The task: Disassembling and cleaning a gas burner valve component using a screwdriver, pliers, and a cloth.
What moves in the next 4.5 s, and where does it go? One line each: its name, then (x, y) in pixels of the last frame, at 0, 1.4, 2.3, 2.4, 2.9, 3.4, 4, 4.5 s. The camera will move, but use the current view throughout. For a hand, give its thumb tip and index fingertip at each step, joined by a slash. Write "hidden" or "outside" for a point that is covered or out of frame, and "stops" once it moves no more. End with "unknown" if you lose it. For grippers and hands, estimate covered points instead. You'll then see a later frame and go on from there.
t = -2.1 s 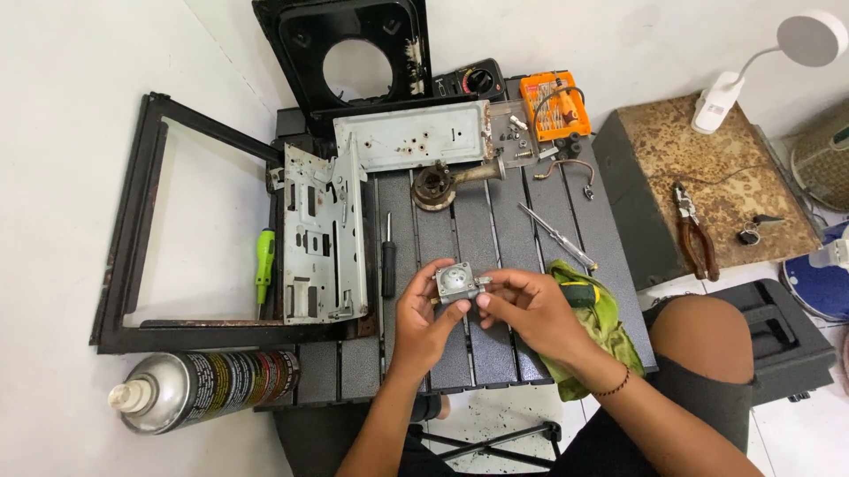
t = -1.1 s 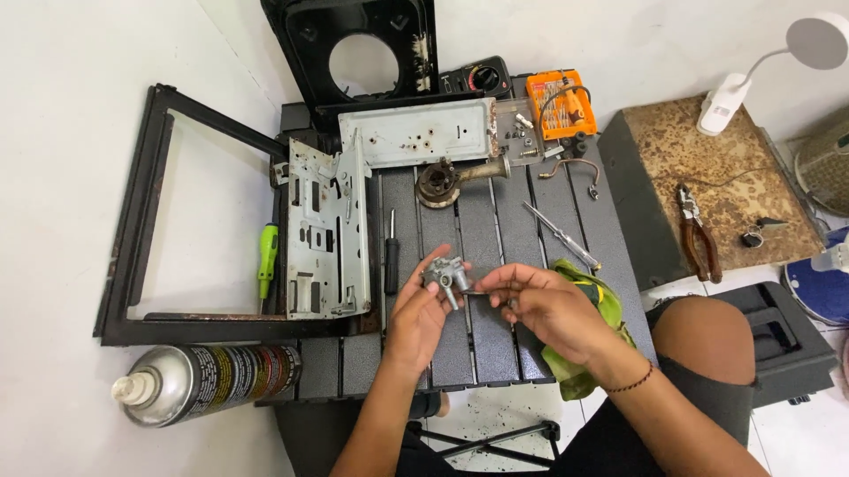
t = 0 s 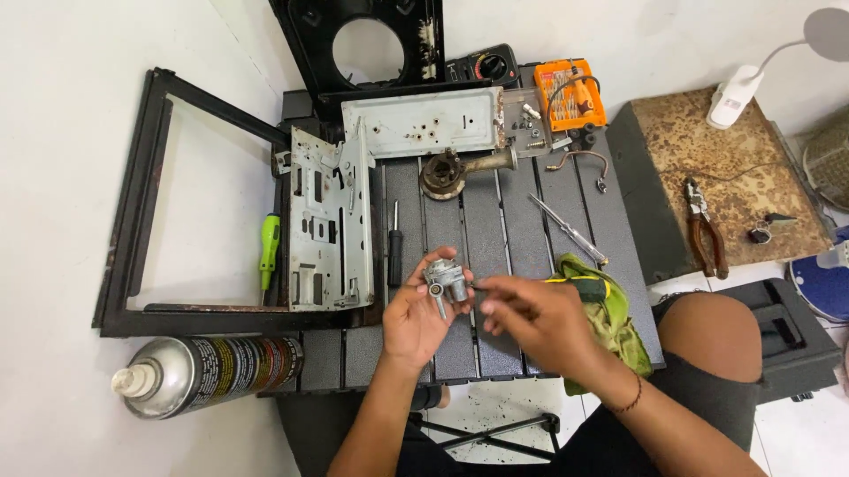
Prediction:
left hand: (427, 291)/(452, 253) (456, 293)/(460, 257) (427, 289)/(450, 253) (428, 290)/(450, 253) (432, 291)/(454, 254) (431, 286)/(449, 251) (443, 283)/(441, 251) (447, 280)/(442, 252)
right hand: (488, 310)/(479, 285) (477, 330)/(464, 296) (479, 263)/(470, 241) (486, 273)/(479, 245) (496, 266)/(490, 249) (495, 260)/(490, 240) (457, 299)/(452, 287) (460, 287)/(458, 282)

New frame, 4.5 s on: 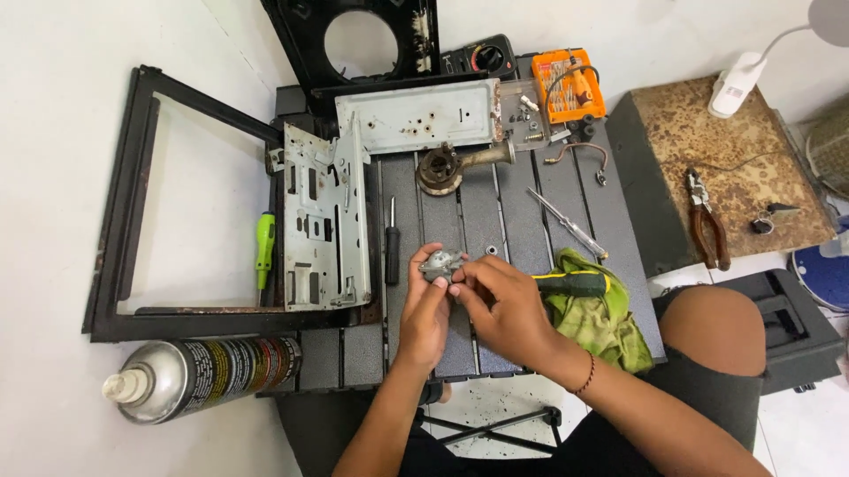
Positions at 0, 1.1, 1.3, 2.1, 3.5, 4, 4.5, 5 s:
clear-handled tester screwdriver: (568, 224) (553, 206) (501, 275) (489, 286) (510, 287) (489, 287) (493, 285) (493, 295)
left hand: (443, 279)/(438, 249) (426, 287)/(431, 246) (433, 290)/(431, 245) (453, 294)/(438, 247) (456, 292)/(441, 248) (444, 285)/(442, 249) (431, 278)/(437, 248) (440, 285)/(442, 253)
right hand: (456, 286)/(454, 281) (565, 228)/(558, 208) (531, 295)/(500, 271) (504, 297)/(486, 288) (520, 301)/(489, 290) (518, 302)/(492, 293) (517, 300)/(497, 289) (511, 304)/(496, 301)

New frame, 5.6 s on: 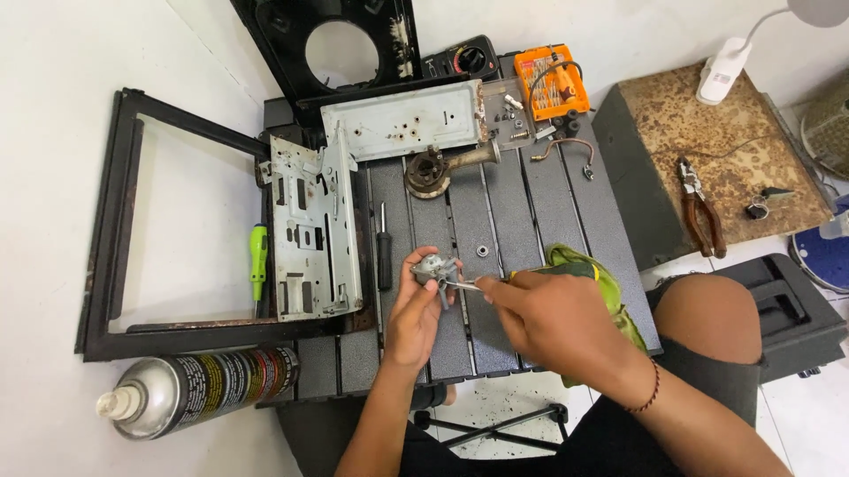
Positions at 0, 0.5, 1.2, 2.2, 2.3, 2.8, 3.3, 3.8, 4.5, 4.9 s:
clear-handled tester screwdriver: (478, 288) (481, 292) (475, 287) (483, 287) (482, 285) (474, 286) (476, 288) (476, 293) (476, 299) (468, 302)
left hand: (432, 283)/(434, 253) (437, 285)/(445, 257) (437, 280)/(432, 253) (439, 284)/(436, 258) (438, 282)/(437, 258) (427, 279)/(431, 256) (438, 283)/(440, 260) stops

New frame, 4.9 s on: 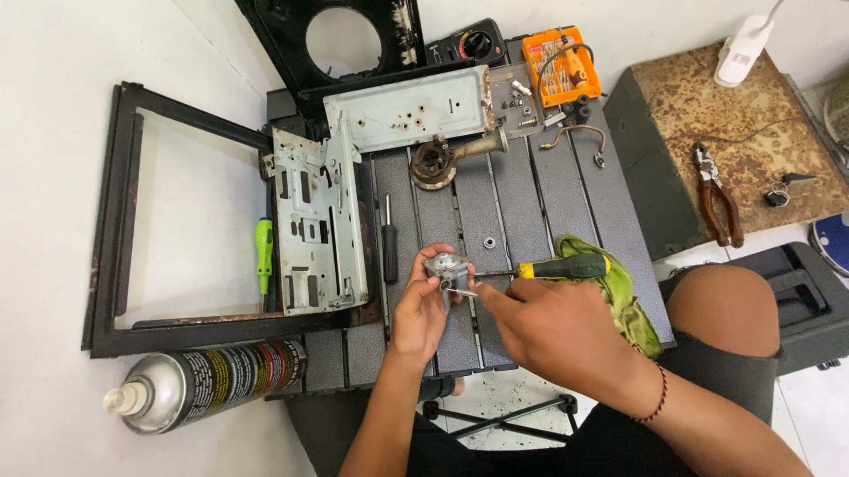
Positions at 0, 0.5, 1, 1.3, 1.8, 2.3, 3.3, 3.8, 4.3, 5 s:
clear-handled tester screwdriver: (475, 295) (466, 288) (490, 297) (481, 289) (472, 290) (470, 289) (452, 279) hidden hidden hidden
left hand: (439, 281)/(449, 255) (431, 271)/(426, 246) (447, 284)/(448, 252) (443, 274)/(442, 245) (434, 272)/(429, 245) (429, 271)/(423, 248) (433, 270)/(425, 252) (435, 277)/(441, 250) (448, 278)/(445, 251) (452, 277)/(457, 252)
right hand: (501, 307)/(479, 288) (490, 309)/(476, 283) (513, 301)/(494, 307) (501, 308)/(490, 294) (494, 313)/(481, 285) (493, 310)/(477, 284) (486, 304)/(463, 280) (498, 303)/(469, 284) (505, 312)/(475, 276) (513, 298)/(480, 295)

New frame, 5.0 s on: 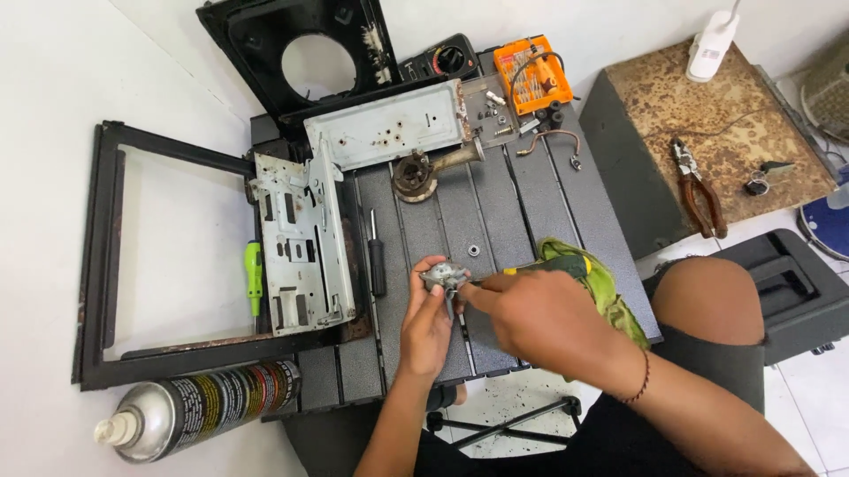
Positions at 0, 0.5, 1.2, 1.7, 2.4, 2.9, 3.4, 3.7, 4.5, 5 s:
right hand: (495, 304)/(464, 303) (494, 303)/(464, 302) (495, 302)/(468, 299) (495, 309)/(465, 302) (499, 304)/(472, 303) (498, 319)/(470, 290) (507, 300)/(485, 311) (503, 304)/(477, 308) (499, 300)/(468, 301) (528, 219)/(515, 217)

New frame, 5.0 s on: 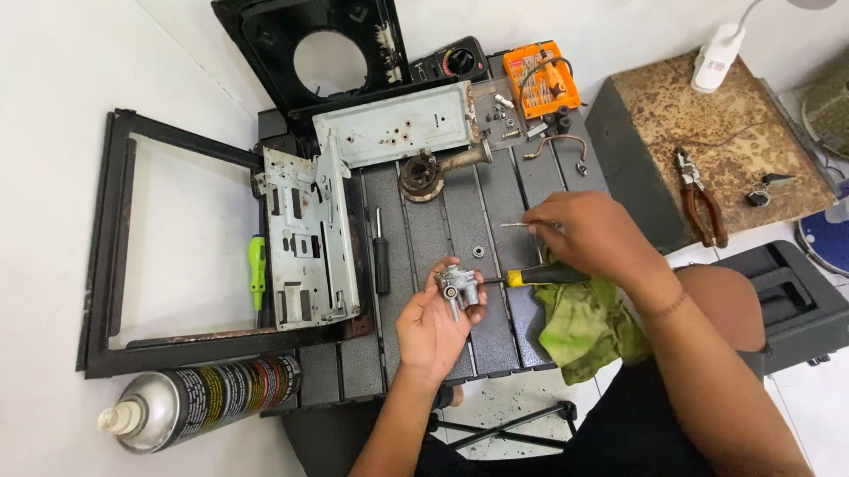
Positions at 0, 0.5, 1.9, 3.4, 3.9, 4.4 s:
gray metal gas valve body: (456, 285) (446, 279) (435, 276) (416, 276) stops
clear-handled tester screwdriver: (533, 224) (548, 216) stops
small metal valve pin: hidden hidden (458, 271) (449, 283) (482, 192) (509, 116)
left hand: (435, 288)/(454, 262) (432, 289)/(440, 257) (444, 292)/(425, 263) (428, 290)/(404, 264) (414, 290)/(403, 258) (414, 293)/(406, 260)
right hand: (536, 221)/(522, 219) (514, 229)/(508, 219) (453, 282)/(452, 282) (458, 281)/(448, 282) (560, 170)/(556, 168) (511, 117)/(512, 120)

